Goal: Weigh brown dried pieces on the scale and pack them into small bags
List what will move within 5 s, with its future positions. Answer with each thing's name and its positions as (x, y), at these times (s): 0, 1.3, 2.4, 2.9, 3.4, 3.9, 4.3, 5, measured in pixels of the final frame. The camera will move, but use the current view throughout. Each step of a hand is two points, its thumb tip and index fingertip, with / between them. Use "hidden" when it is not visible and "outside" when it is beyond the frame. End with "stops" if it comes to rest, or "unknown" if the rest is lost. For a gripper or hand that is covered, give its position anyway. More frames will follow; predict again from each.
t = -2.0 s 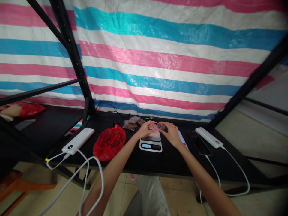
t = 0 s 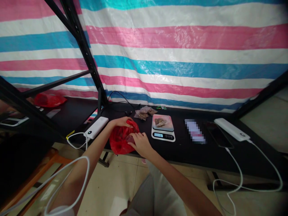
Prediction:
red plastic bag: (122, 137) (128, 141) (128, 141) (128, 141) (128, 140) (122, 134) stops
small clear plastic cup: (130, 139) (138, 134) (140, 134) (138, 135) (139, 132) (145, 129) (175, 124) (179, 120)
left hand: (132, 129)/(133, 124) (132, 134)/(130, 131) (132, 130)/(133, 128) (130, 131)/(130, 130) (132, 128)/(132, 126) (123, 128)/(122, 119) (139, 121)/(141, 113) (170, 123)/(169, 114)
right hand: (129, 144)/(130, 136) (140, 135)/(139, 133) (138, 138)/(138, 132) (140, 137)/(140, 134) (138, 136)/(138, 131) (143, 132)/(145, 126) (171, 126)/(172, 120) (178, 123)/(177, 117)

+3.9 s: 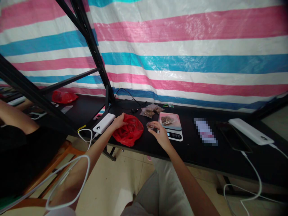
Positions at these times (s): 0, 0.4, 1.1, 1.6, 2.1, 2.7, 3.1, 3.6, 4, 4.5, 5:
small clear zip bag of brown pieces: (168, 121) (168, 121) (173, 120) (174, 115) (172, 115) (172, 120) (169, 120) (169, 120) (169, 120) (167, 120) (156, 130)
small clear plastic cup: (151, 127) (182, 123) (187, 118) (185, 102) (179, 103) (186, 121) (185, 123) stops
left hand: (129, 124)/(128, 116) (145, 118)/(147, 110) (177, 121)/(177, 111) (177, 113)/(175, 107) (175, 112)/(174, 106) (175, 121)/(174, 113) (156, 128)/(158, 128) (156, 129)/(158, 129) (157, 129)/(159, 129) (157, 128)/(158, 126) (154, 125)/(153, 119)
right hand: (149, 130)/(151, 123) (178, 124)/(180, 118) (187, 121)/(186, 116) (186, 105)/(183, 99) (182, 105)/(176, 104) (186, 122)/(188, 118) (184, 125)/(186, 120) (185, 126)/(189, 120) (183, 122)/(183, 120) (171, 120)/(171, 120) (161, 124)/(159, 123)

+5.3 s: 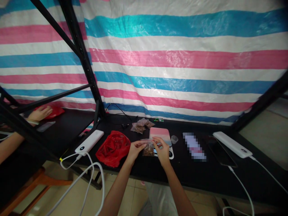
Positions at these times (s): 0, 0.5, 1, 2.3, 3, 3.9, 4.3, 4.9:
small clear zip bag of brown pieces: (148, 148) (143, 150) (143, 151) (147, 154) (145, 156) (141, 147) (145, 126) (143, 125)
left hand: (146, 144)/(146, 142) (140, 140)/(141, 142) (139, 140)/(140, 143) (146, 145)/(146, 145) (144, 145)/(145, 147) (137, 138)/(139, 138) (140, 123)/(136, 117) (141, 127)/(144, 125)
right hand: (153, 141)/(152, 139) (150, 143)/(151, 141) (150, 144)/(152, 145) (149, 145)/(151, 143) (147, 147)/(151, 147) (145, 136)/(146, 136) (152, 120)/(151, 114) (160, 120)/(156, 119)

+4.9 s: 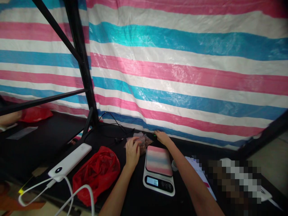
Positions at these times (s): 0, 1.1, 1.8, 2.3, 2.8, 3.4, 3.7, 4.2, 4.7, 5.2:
bunch of green batteries: (154, 134) (158, 137) (151, 148) (150, 148) (152, 149) (146, 150) (146, 148) (142, 144) (140, 144) (142, 153)
left hand: (137, 146)/(141, 143) (137, 144)/(140, 140) (145, 147)/(147, 145) (148, 149)/(151, 147) (151, 152)/(153, 148) (151, 151)/(151, 146) (149, 150)/(150, 145) (144, 144)/(145, 144) (143, 143)/(144, 145) (145, 152)/(148, 147)
right hand: (159, 136)/(154, 134) (158, 137)/(159, 138) (150, 147)/(150, 151) (155, 142)/(151, 144) (154, 149)/(156, 148) (150, 148)/(146, 149) (148, 147)/(144, 145) (159, 135)/(157, 133) (155, 134)/(154, 134) (143, 154)/(139, 152)

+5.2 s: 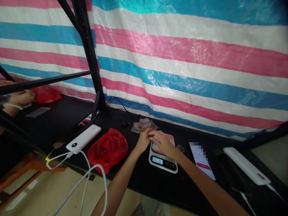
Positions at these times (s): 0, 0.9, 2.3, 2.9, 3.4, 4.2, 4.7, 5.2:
bunch of green batteries: (149, 136) (154, 134) (155, 135) (155, 135) (155, 134) (154, 134) (155, 129) (159, 126)
left hand: (151, 136)/(155, 132) (155, 135)/(156, 134) (157, 135)/(158, 133) (154, 131)/(157, 133) (154, 131)/(156, 132) (154, 131)/(156, 133) (155, 133)/(148, 122) (158, 136)/(155, 124)
right hand: (150, 138)/(146, 135) (158, 133)/(156, 131) (157, 133)/(153, 133) (157, 130)/(153, 129) (154, 130)/(154, 127) (154, 130)/(153, 127) (156, 125)/(156, 124) unknown

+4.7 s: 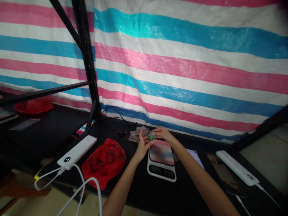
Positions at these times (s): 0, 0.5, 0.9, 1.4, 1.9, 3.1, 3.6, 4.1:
bunch of green batteries: (151, 136) (155, 133) (157, 130) (157, 130) (157, 130) (155, 129) (151, 144) (150, 153)
left hand: (152, 140)/(145, 130) (154, 143)/(151, 132) (153, 141)/(153, 135) (150, 148)/(151, 149) (146, 156)/(148, 157) (147, 155)/(151, 156) (148, 147)/(149, 144) (146, 148)/(150, 150)

